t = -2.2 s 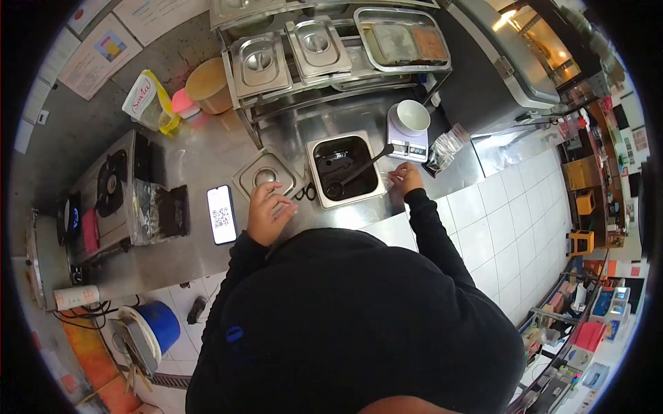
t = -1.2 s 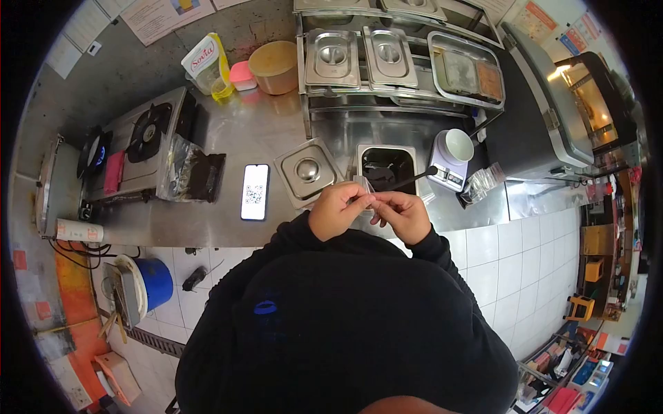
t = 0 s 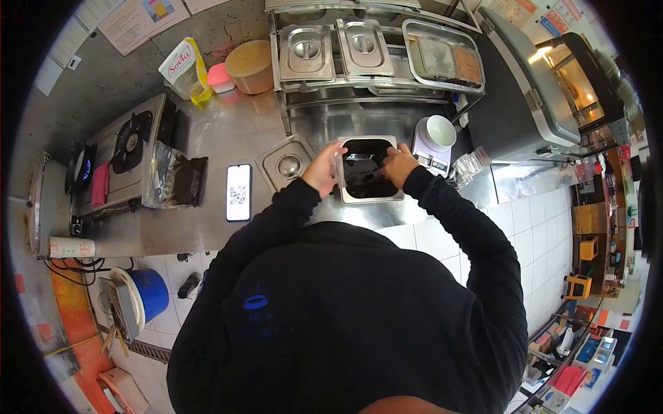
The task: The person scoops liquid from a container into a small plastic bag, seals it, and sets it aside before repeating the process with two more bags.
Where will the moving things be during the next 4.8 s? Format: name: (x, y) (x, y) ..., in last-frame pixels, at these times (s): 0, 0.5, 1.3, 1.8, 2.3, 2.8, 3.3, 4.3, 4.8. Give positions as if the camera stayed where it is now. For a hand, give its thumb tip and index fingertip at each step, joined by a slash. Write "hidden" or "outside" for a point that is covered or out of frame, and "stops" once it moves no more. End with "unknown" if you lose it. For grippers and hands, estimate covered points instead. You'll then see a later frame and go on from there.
black ladle: (375, 174) (385, 181) (386, 170) (397, 156) (397, 147) (401, 146) hidden hidden (379, 186)
small clear zip bag: (339, 168) (367, 151) (340, 148) (355, 154) (364, 152) (365, 150) (358, 161) (386, 168) (449, 188)
left hand: (336, 144)/(347, 151) (374, 128)/(376, 133) (343, 125)/(354, 133) (367, 164)/(357, 130) (378, 162)/(367, 135) (374, 158)/(365, 136) (375, 169)/(348, 151) (360, 149)/(370, 152) (321, 140)/(330, 130)
right hand: (388, 175)/(386, 172) (404, 187)/(404, 186) (401, 185)/(401, 182) (414, 176)/(414, 171) (419, 171)/(421, 161) (416, 173)/(417, 165) (357, 175)/(362, 159) (403, 174)/(413, 168) (458, 188)/(460, 187)

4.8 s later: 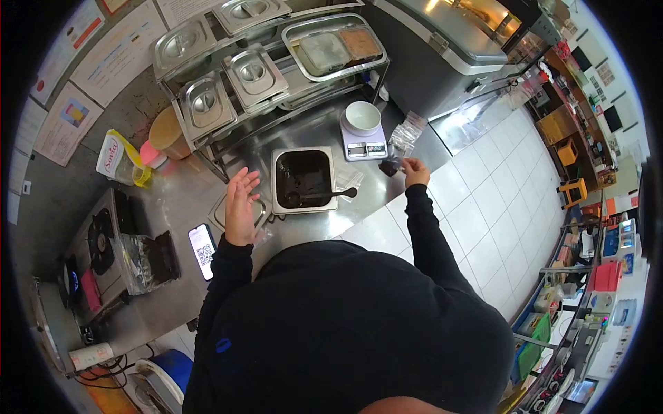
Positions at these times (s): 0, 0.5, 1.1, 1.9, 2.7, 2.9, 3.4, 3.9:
black ladle: (321, 195) (321, 195) hidden hidden (315, 188) (322, 176) (318, 191) (319, 188)
small clear zip bag: hidden (351, 174) (288, 171) (279, 188) (265, 193) (280, 182) (292, 171) (260, 184)
left hand: (238, 183)/(246, 169) (234, 195)/(245, 185) (291, 188)/(293, 188) (281, 205)/(271, 204) (273, 185)/(272, 186) (290, 170)/(289, 170) (305, 173)/(299, 172) (270, 186)/(265, 177)
right hand: (402, 161)/(404, 159) (345, 175)/(348, 171) (297, 175)/(301, 168) (293, 190)/(289, 186) (319, 191)/(323, 187) (330, 170)/(331, 170) (321, 198)/(321, 194) (331, 195)/(330, 192)

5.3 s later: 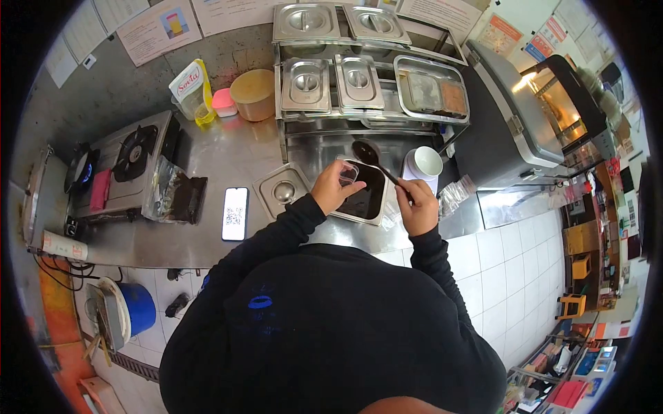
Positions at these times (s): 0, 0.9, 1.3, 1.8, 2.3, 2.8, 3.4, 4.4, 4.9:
black ladle: (382, 170) (373, 210) (373, 210) (373, 210) (373, 210) (373, 210) (373, 210) hidden hidden
small clear zip bag: (348, 175) (378, 197) (379, 204) (393, 198) (418, 196) (433, 212) hidden (432, 210) (432, 210)
small clear zip bag: hidden hidden hidden hidden hidden hidden (412, 189) (354, 176) (341, 182)
left hand: (364, 185)/(350, 169) (350, 179)/(352, 185) (350, 180)/(348, 183) (371, 186)/(371, 187) (326, 157)/(330, 157) (320, 195)/(321, 205) (329, 189)/(332, 197) (351, 191)/(341, 190) (355, 198)/(343, 181)
right hand: (399, 192)/(399, 184) (366, 196)/(371, 196) (361, 197)/(370, 193) (377, 197)/(386, 187) (435, 198)/(439, 195) (437, 208)/(445, 202) (417, 198)/(419, 197) (364, 188)/(365, 188) (364, 193)/(366, 180)

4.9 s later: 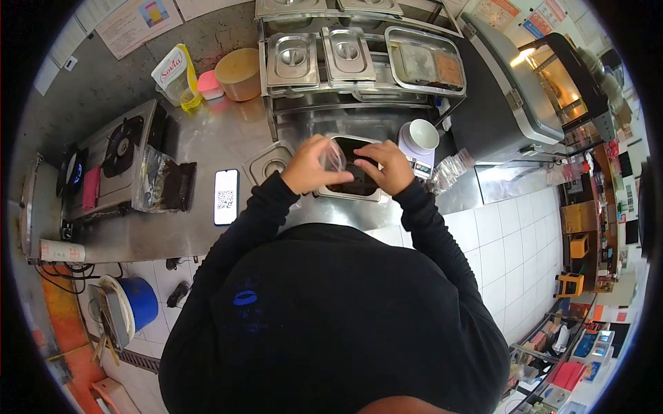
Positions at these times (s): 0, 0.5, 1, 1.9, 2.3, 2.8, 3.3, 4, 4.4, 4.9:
square steel sauce pan: (351, 169) (359, 166) (364, 164) (362, 172) stops
black ladle: hidden (368, 174) (367, 189) (380, 164) (391, 143) (389, 144) (390, 150) (368, 195) stops
small clear zip bag: (333, 157) (345, 149) (360, 151) (332, 148) (352, 151) (356, 152) (353, 152) (353, 155) (360, 158) (426, 172)
left hand: (347, 174)/(335, 157) (358, 150)/(351, 157) (374, 160)/(359, 154) (348, 160)/(338, 137) (369, 164)/(358, 136) (370, 161)/(362, 138) (371, 164)/(359, 144) (355, 153)/(348, 148) (355, 152)/(358, 153) (327, 123)/(334, 112)
right hand: (357, 168)/(359, 154) (379, 172)/(381, 174) (370, 194)/(374, 195) (395, 176)/(393, 178) (407, 164)/(408, 162) (406, 164)/(412, 160) (402, 167)/(404, 165) (365, 159)/(370, 157) (362, 160)/(371, 148) (437, 177)/(440, 173)

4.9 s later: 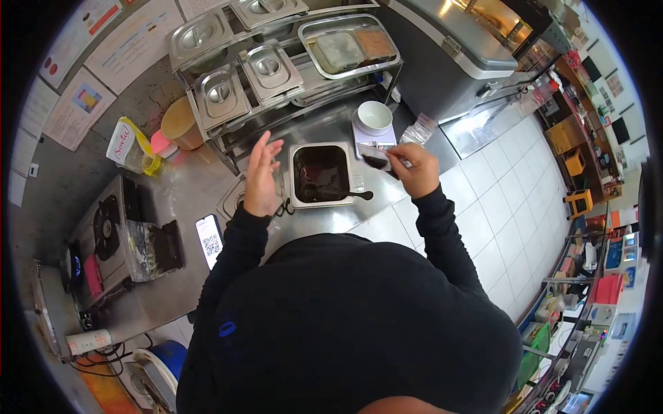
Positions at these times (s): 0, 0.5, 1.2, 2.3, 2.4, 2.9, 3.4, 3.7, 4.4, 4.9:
black ladle: (342, 195) (342, 195) hidden hidden hidden (336, 166) (335, 193) (321, 190) (326, 147) (316, 142)
small clear zip bag: (375, 157) (393, 163) (393, 163) (393, 163) (393, 163) (393, 163) (393, 163) (393, 163) hidden hidden
small clear zip bag: hidden hidden (318, 162) (300, 182) (289, 172) (300, 160) (308, 154) (298, 158) (287, 163) (294, 155)
left hand: (262, 149)/(269, 133) (232, 184)/(244, 177) (315, 177)/(313, 174) (317, 198)/(300, 174) (308, 186)/(289, 171) (315, 158)/(302, 162) (323, 160)/(308, 158) (312, 158)/(300, 159) (305, 168)/(289, 147) (315, 159)/(301, 147)
right hand: (390, 157)/(391, 152) (379, 170)/(381, 160) (330, 172)/(332, 173) (308, 192)/(305, 176) (318, 184)/(316, 175) (348, 163)/(350, 164) (338, 197)/(339, 195) (327, 194)/(328, 191) (347, 159)/(347, 154) (342, 153)/(341, 143)

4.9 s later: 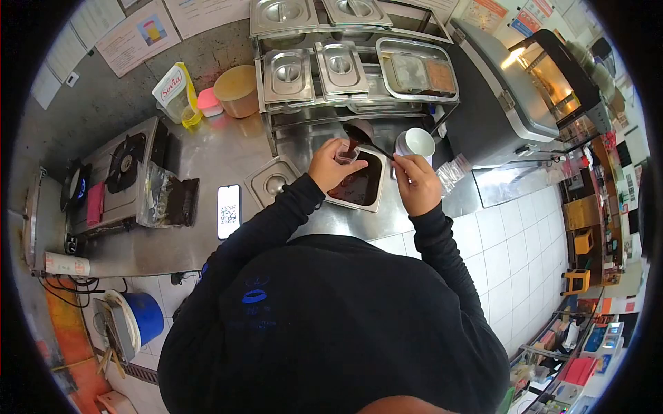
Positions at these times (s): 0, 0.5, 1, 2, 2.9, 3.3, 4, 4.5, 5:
black ladle: (376, 148) (373, 155) (362, 180) hidden (368, 201) stops
square steel lid: (275, 184) (275, 184) (275, 184) (275, 184) (275, 184) (275, 184) (273, 177) (215, 156) (220, 160)
small clear zip bag: (346, 154) (347, 156) (338, 157) (354, 167) (337, 159) (407, 173) (415, 193) stops
left hand: (365, 164)/(354, 148) (365, 165)/(351, 154) (359, 166)/(334, 157) (349, 156)/(353, 158) (325, 142)/(334, 151) (328, 174)/(326, 166) (271, 207)/(269, 204) (203, 167)/(200, 167) (226, 178)/(221, 173)
right hand: (395, 166)/(397, 157) (390, 173)/(392, 165) (369, 184)/(370, 179) (358, 162)/(369, 146) (398, 176)/(409, 158) (414, 174)/(413, 172) (428, 168)/(432, 161) (290, 232)/(288, 227) (281, 208)/(281, 206)

